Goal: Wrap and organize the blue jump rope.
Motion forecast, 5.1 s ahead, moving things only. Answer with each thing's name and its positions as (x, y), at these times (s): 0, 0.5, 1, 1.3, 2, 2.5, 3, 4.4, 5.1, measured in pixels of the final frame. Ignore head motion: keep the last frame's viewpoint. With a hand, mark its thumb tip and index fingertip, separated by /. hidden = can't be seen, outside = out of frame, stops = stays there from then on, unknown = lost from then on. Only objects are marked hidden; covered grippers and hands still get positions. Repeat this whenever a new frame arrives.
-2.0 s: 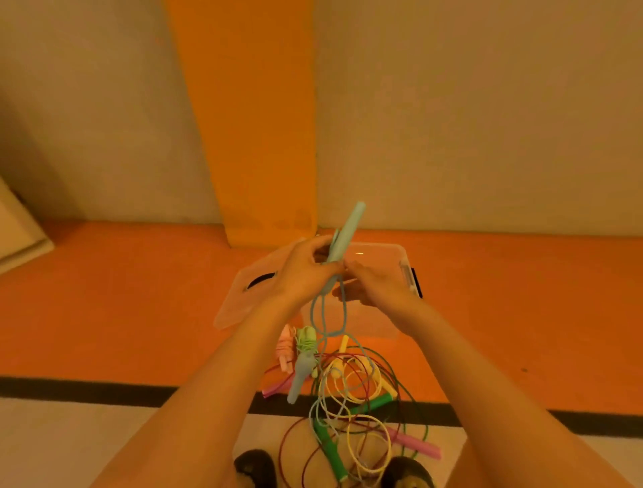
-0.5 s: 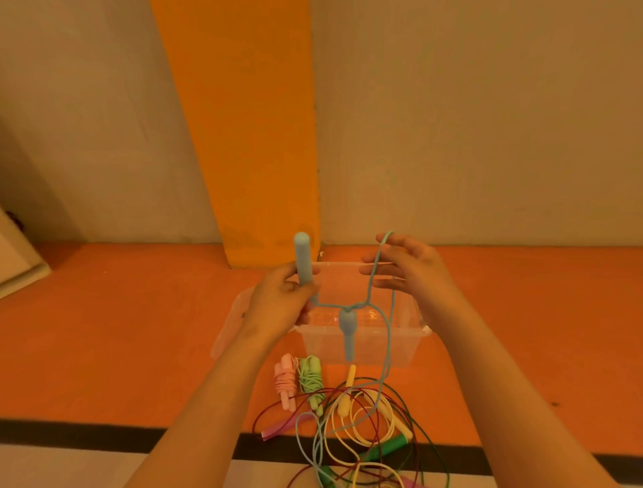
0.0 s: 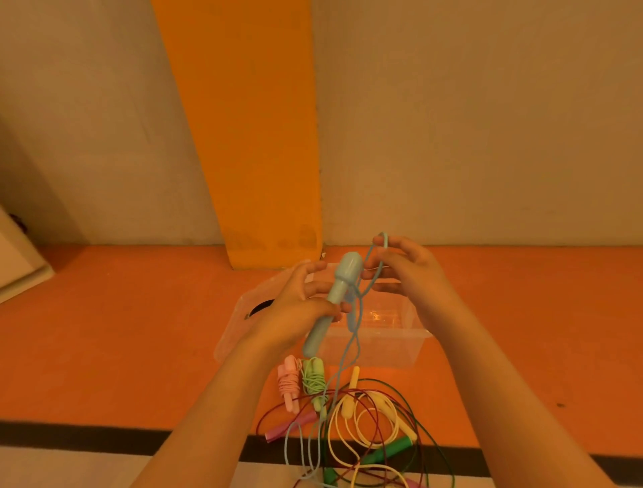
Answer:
light blue jump rope: (344, 290) (330, 297) (389, 330) (374, 333) (364, 369) (369, 381) (374, 379) (352, 378) (341, 389)
left hand: (336, 310)/(336, 269) (348, 289)/(340, 278) (357, 298)/(362, 308) (338, 273)/(347, 290) (350, 272)/(349, 276) (334, 263)/(338, 276) (330, 294)/(334, 277) (367, 386)/(359, 366) (353, 369)/(347, 352)
right hand: (376, 250)/(370, 240) (392, 256)/(381, 255) (381, 255)/(375, 259) (380, 253)/(381, 260) (349, 289)/(350, 297) (358, 301)/(360, 299) (355, 311)/(348, 325) (378, 238)/(366, 241) (372, 363)/(374, 363)

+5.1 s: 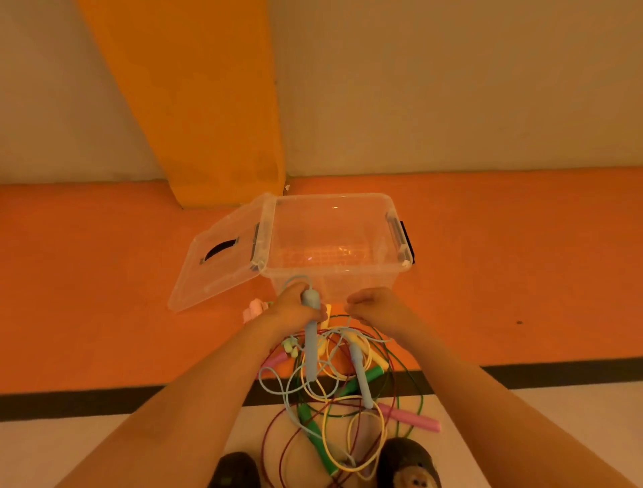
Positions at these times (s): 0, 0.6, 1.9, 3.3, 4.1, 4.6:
light blue jump rope: (312, 337) (324, 366) (296, 212) (233, 217) (220, 200) (208, 203)
left hand: (325, 316)/(317, 297) (337, 348)/(323, 336) (324, 181)/(327, 174) (261, 206)/(264, 201) (225, 163)/(242, 164) (230, 178)/(240, 179)
right hand: (346, 308)/(348, 306) (352, 378)/(363, 380) (311, 220)/(319, 207) (306, 255)/(302, 296) (330, 336)/(333, 340) (392, 196)/(375, 215)

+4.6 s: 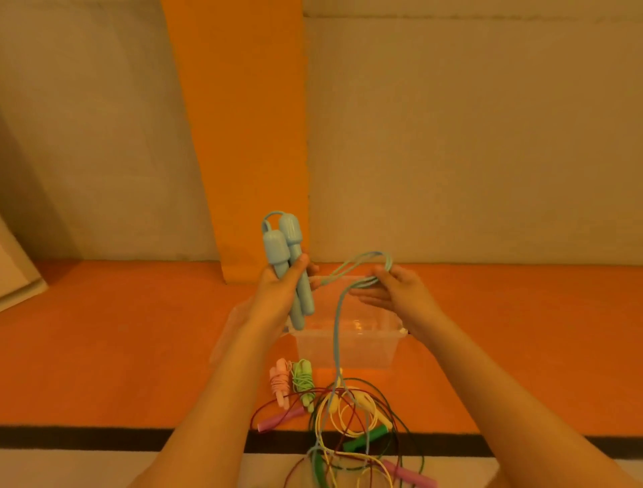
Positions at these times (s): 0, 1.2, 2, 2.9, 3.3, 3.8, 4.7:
light blue jump rope: (293, 267) (320, 261) (325, 266) (296, 272) (311, 259) (284, 261) (322, 279)
red jump rope with pink handles: (280, 419) (280, 419) (280, 419) (280, 419) (280, 419) (280, 419) (302, 418)
left hand: (305, 257)/(310, 257) (331, 258)/(333, 251) (339, 260)/(335, 259) (309, 262)/(302, 257) (323, 253)/(322, 248) (292, 250)/(284, 247) (337, 280)/(333, 275)
right hand: (374, 268)/(366, 276) (350, 217)/(346, 232) (367, 277)/(364, 277) (346, 327)/(343, 332) (309, 377)/(311, 374) (355, 384)/(362, 392) (361, 192)/(351, 197)

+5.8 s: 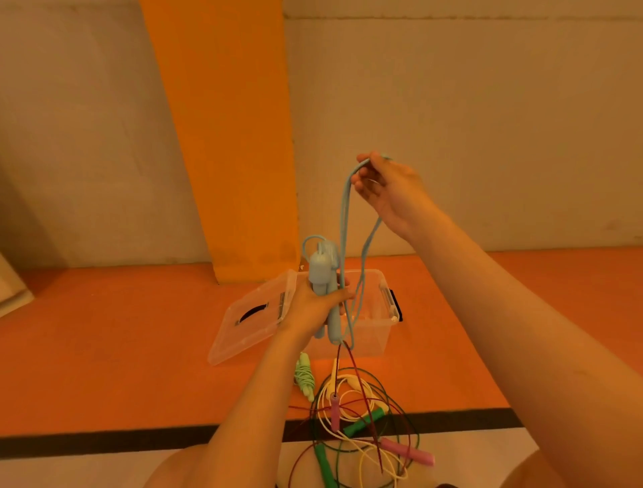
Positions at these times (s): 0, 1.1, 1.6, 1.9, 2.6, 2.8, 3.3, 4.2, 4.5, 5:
light blue jump rope: (330, 277) (315, 276) (299, 273) (296, 273) (327, 302) (340, 308) (320, 288) (300, 297) (298, 299) (306, 305)
red jump rope with pink handles: (336, 411) (313, 414) (349, 393) (337, 408) (377, 397) (358, 427) (352, 378) (367, 336) (354, 329) (348, 348)
left hand: (349, 291)/(347, 284) (329, 260)/(329, 258) (315, 265)/(311, 262) (315, 268)/(309, 267) (348, 302)/(348, 296) (360, 318)/(354, 311) (345, 288)/(336, 286) (318, 294)/(311, 294) (316, 294)/(311, 298) (320, 297)/(317, 300)
right hand: (368, 156)/(357, 159) (347, 350)/(345, 355) (363, 291)/(360, 314) (361, 283)/(356, 298) (394, 234)/(385, 238) (396, 241)/(385, 239) (347, 284)/(341, 273) (366, 250)/(363, 248) (364, 245)/(363, 246) (343, 264)/(341, 264)

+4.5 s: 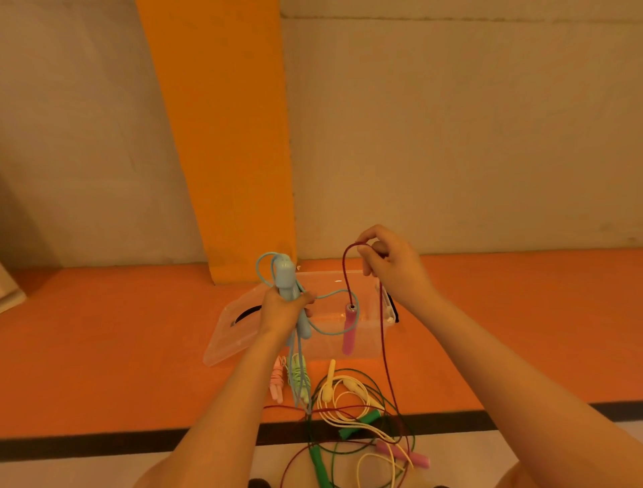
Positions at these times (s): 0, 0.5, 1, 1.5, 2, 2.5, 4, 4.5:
light blue jump rope: (293, 300) (301, 306) (297, 314) (297, 311) (318, 297) (337, 292) (343, 288) (342, 286)
red jump rope with pink handles: (350, 330) (343, 349) (328, 330) (343, 302) (386, 347) (313, 393) stops
left hand: (311, 295)/(306, 299) (316, 298)/(312, 301) (313, 310)/(307, 313) (312, 307)/(306, 308) (335, 293)/(330, 294) (351, 290)/(350, 288) (360, 311)/(358, 294) (357, 307)/(348, 282)
right hand: (359, 246)/(358, 247) (339, 265)/(336, 265) (375, 233)/(371, 231) (400, 241)/(398, 234) (362, 301)/(354, 278) (351, 288)/(347, 256) (335, 293)/(337, 280) (337, 280)/(340, 273)

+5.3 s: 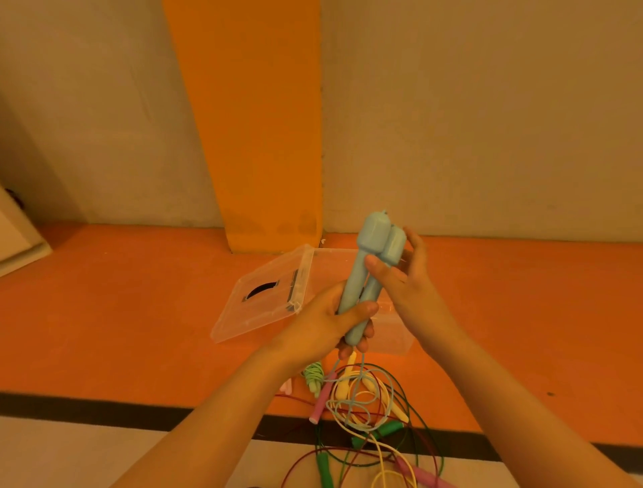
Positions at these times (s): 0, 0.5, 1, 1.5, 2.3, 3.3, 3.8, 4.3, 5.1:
light blue jump rope: (370, 274) (372, 272) (381, 263) (391, 261) (367, 258) (333, 253) (349, 263) (358, 261) (345, 261)
left hand: (377, 302)/(376, 303) (382, 297)/(384, 313) (383, 289)/(381, 296) (382, 250)/(417, 279) (376, 273)/(363, 256) (352, 272)/(338, 262) (356, 296)/(331, 259) (350, 280)/(351, 255) (347, 285)/(340, 265)
right hand: (366, 257)/(392, 224) (361, 262)/(360, 277) (361, 255)/(368, 278) (377, 247)/(379, 273) (365, 259)/(362, 285) (347, 263)/(334, 295) (340, 274)/(332, 283) (358, 265)/(359, 284) (342, 275)/(344, 294)

